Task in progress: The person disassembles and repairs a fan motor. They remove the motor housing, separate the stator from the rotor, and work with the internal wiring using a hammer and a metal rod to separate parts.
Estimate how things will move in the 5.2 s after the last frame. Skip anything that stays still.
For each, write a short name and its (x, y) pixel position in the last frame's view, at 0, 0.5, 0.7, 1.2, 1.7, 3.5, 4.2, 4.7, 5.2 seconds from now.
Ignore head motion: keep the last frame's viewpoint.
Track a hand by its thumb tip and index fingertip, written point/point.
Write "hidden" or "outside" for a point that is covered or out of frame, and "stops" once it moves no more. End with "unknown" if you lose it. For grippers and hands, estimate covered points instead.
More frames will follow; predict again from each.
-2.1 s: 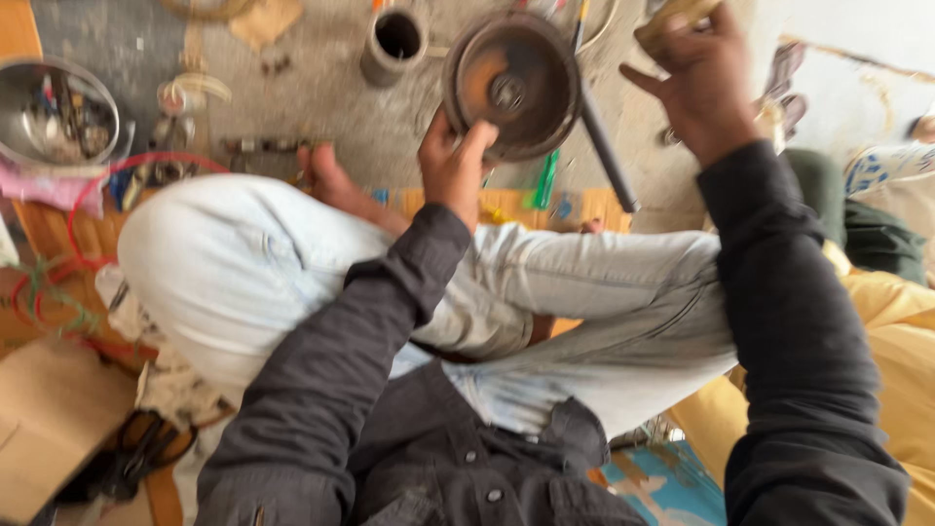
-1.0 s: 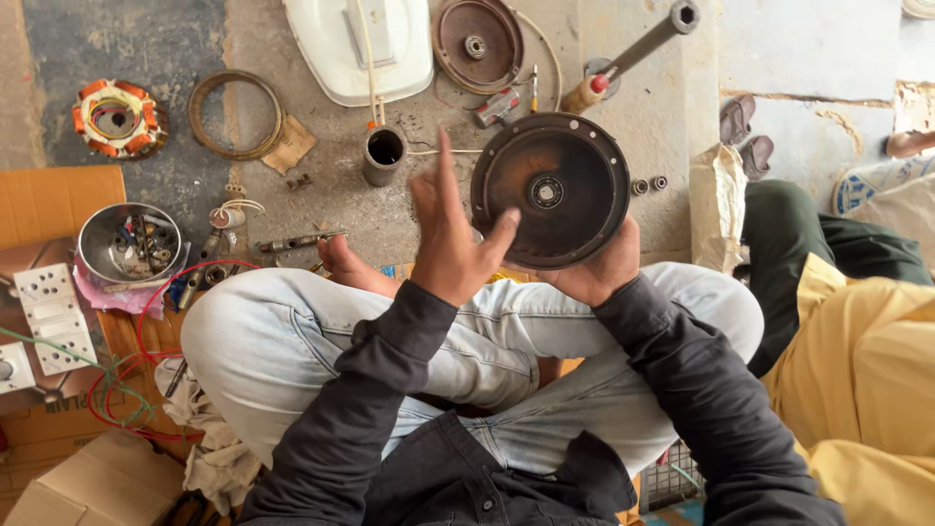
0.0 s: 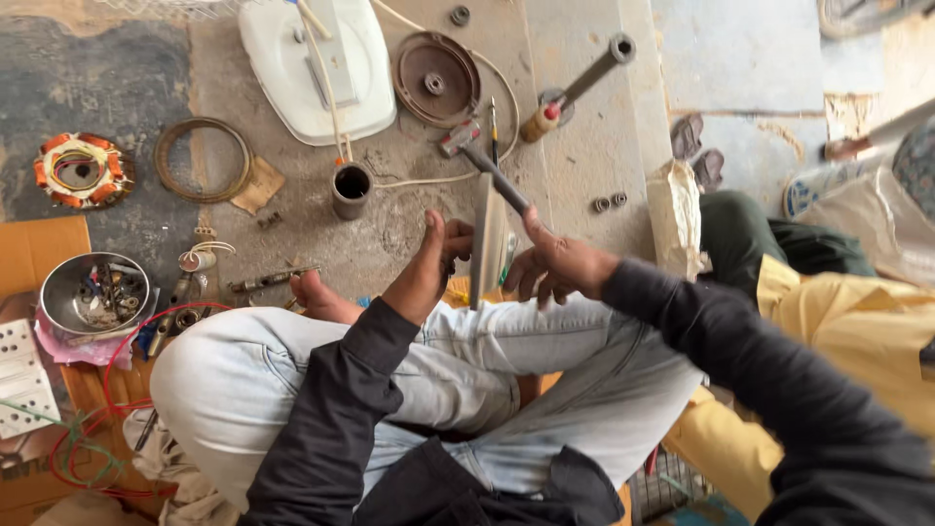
round metal fan motor cover: (486, 238) (494, 225) (499, 219) (523, 183) (464, 164) (465, 95) stops
stator with copper windings: (80, 171) (80, 171) (80, 171) (80, 171) (80, 171) hidden (128, 142) (73, 162) (81, 155)
left hand: (427, 214)/(489, 244) (432, 213)/(496, 222) (472, 244)/(486, 216) (479, 198)/(484, 195) (397, 186)/(382, 181) (396, 83)/(363, 58) (178, 156)/(63, 128) (125, 195)/(42, 172) (86, 183)/(74, 189)
right hand: (529, 212)/(516, 291) (528, 161)/(478, 192) (540, 164)/(481, 188) (579, 177)/(529, 147) (469, 184)/(489, 166) (501, 284)/(496, 251) (525, 255)/(517, 227) (621, 190)/(626, 170) (702, 177)/(700, 173)

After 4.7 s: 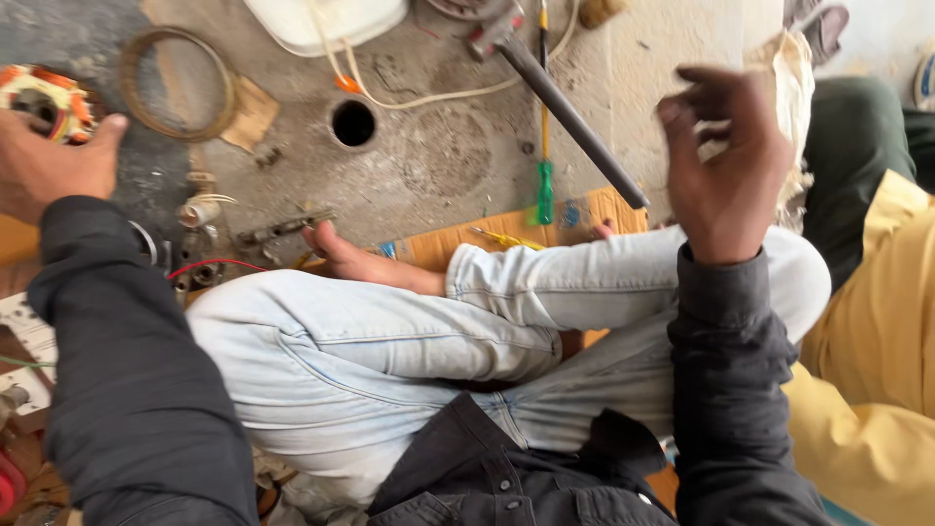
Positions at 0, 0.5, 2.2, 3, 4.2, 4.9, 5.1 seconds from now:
stator with copper windings: (44, 107) (46, 100) hidden (7, 153) (7, 153) (25, 103) outside
short wide steel pipe: (351, 124) (351, 124) (373, 142) (383, 143) stops
steel motor shaft: (283, 228) (283, 228) (283, 228) (295, 229) (436, 151) (469, 156) (487, 137)
left hand: (111, 136)/(19, 120) (64, 130)/(55, 138) (83, 134)/(33, 134) (265, 261)/(256, 227) (280, 183)/(272, 145) (91, 110)/outside outside
right hand: (667, 116)/(677, 87) (789, 97)/(787, 89) (362, 173)/(361, 97) (435, 191)/(464, 128) (485, 208)/(470, 187) (514, 191)/(478, 172) (516, 173)/(491, 172)

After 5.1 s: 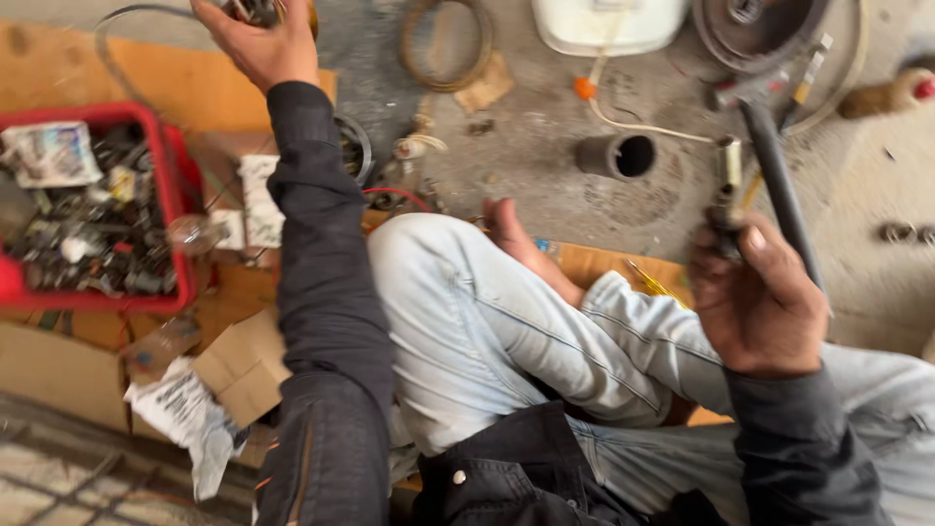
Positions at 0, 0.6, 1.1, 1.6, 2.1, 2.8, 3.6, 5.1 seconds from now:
stator with copper windings: (263, 10) (612, 210) (664, 230) (703, 257) (796, 308) (748, 312) (736, 321) (766, 309)
steel motor shaft: (728, 194) (733, 219) (722, 262) (722, 280) (732, 261) (700, 263) (712, 273) (707, 271)
left hand: outside (539, 209)/(578, 94) (606, 251)/(612, 101) (629, 277)/(633, 117) (730, 391)/(683, 169) (737, 389)/(672, 200) (713, 398)/(671, 217) (717, 347)/(717, 301)
right hand: (759, 244)/(729, 231) (750, 255)/(759, 232) (739, 277)/(743, 255) (714, 279)/(720, 253) (756, 279)/(728, 221) (736, 289)/(715, 228) (755, 273)/(712, 229) (742, 275)/(749, 221)

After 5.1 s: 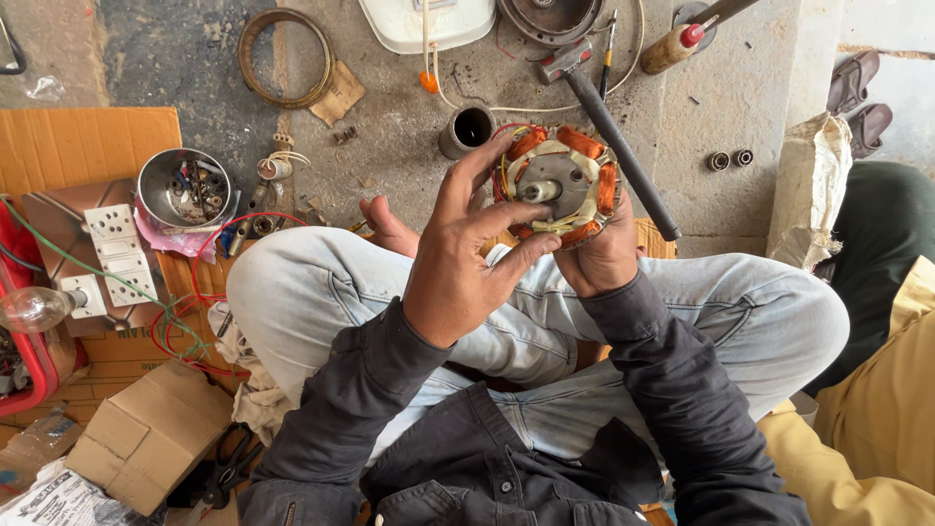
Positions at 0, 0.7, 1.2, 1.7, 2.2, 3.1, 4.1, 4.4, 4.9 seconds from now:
stator with copper windings: (557, 186) (555, 188) (543, 194) (542, 204) (538, 193) (539, 202) (578, 178) (599, 164) (641, 132)
steel motor shaft: (539, 191) (536, 194) (536, 180) (535, 195) (539, 177) (538, 191) (591, 195) (606, 173) (639, 146)
left hand: (557, 248)/(545, 208) (555, 245)/(537, 197) (565, 286)/(504, 143) (554, 292)/(503, 148) (555, 272)/(486, 131) (558, 285)/(482, 157) (562, 244)/(553, 230) (573, 263)/(576, 243) (482, 131)/(428, 91)
right hand: (570, 190)/(566, 146) (557, 199)/(556, 154) (551, 218)/(548, 159) (557, 207)/(538, 168) (556, 204)/(536, 171) (561, 208)/(538, 177) (662, 171)/(571, 147) (688, 166)/(588, 117) (748, 139)/(628, 88)

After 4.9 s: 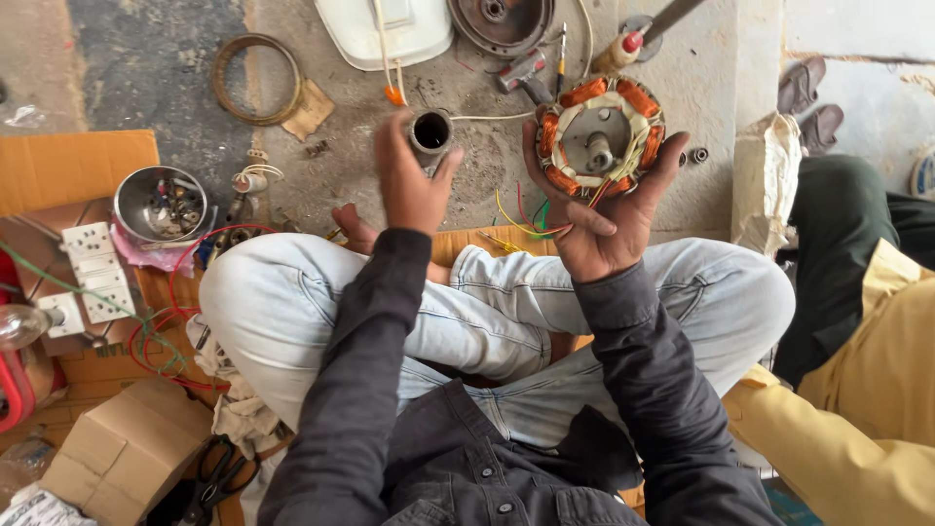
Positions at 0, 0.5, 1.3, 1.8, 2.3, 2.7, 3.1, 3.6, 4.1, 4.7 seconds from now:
stator with copper windings: (599, 139) (604, 140) (598, 144) (617, 158) (627, 173) (620, 171) (599, 164) (623, 184) (614, 181) (509, 150)
short wide steel pipe: (430, 139) (448, 174) (555, 203) (598, 236) (610, 273) (582, 258) (531, 216) (574, 270) (551, 268) (455, 162)
steel motor shaft: (599, 152) (581, 152) hidden hidden hidden hidden hidden hidden hidden (523, 160)
left hand: (459, 147)/(406, 111) (430, 208)/(360, 142) (578, 270)/(514, 190) (624, 328)/(575, 255) (602, 326)/(601, 313) (590, 329)/(577, 283) (548, 308)/(513, 213) (586, 376)/(557, 293) (565, 367)/(543, 275) (443, 152)/(474, 151)
right hand: (695, 141)/(584, 100) (687, 145)/(621, 116) (681, 160)/(603, 133) (710, 172)/(621, 123) (713, 184)/(584, 140) (710, 190)/(589, 135) (685, 192)/(596, 144) (715, 212)/(598, 139) (699, 212)/(598, 137) (467, 180)/(538, 114)

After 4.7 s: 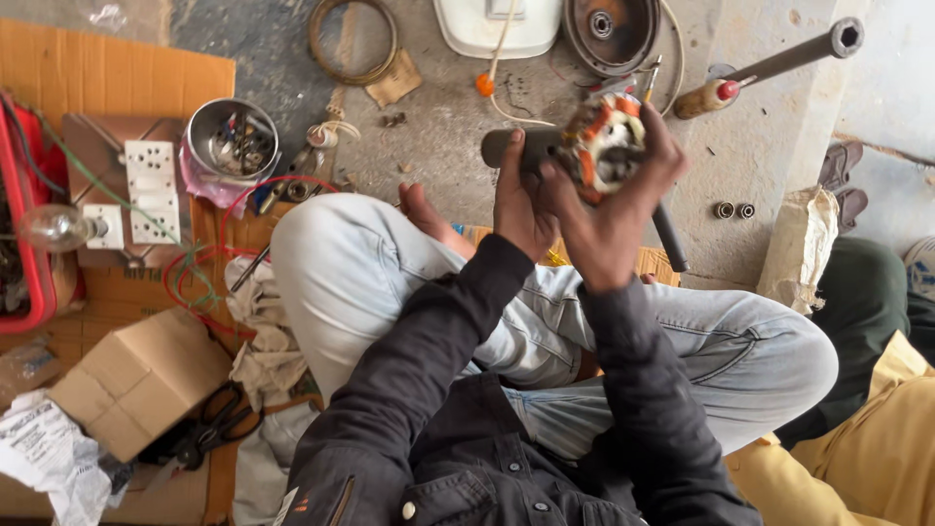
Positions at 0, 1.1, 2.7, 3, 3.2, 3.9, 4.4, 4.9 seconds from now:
stator with copper windings: (605, 146) (516, 125) (507, 119) stops
short wide steel pipe: (523, 149) (507, 136) hidden hidden hidden hidden hidden hidden
steel motor shaft: (621, 158) hidden (500, 124) (500, 124) (500, 124) (500, 124) hidden hidden
dark ball bearing: hidden (602, 3) hidden hidden (502, 100) (529, 112) stops
small steel socket: (723, 210) (723, 210) (723, 210) (723, 210) (723, 210) (723, 210) (803, 184) (560, 113)
left hand: (512, 137)/(541, 142) (479, 163)/(523, 155) (460, 148)/(440, 112) (456, 142)/(430, 102) (469, 154)/(437, 105) (497, 178)/(483, 98) (484, 155)/(457, 73) (472, 150)/(446, 75)
right hand: (556, 168)/(651, 115) (467, 158)/(536, 94) outside outside (537, 129)/(525, 70) (794, 190)/(802, 155) (789, 187)/(795, 181) (573, 143)/(570, 88)

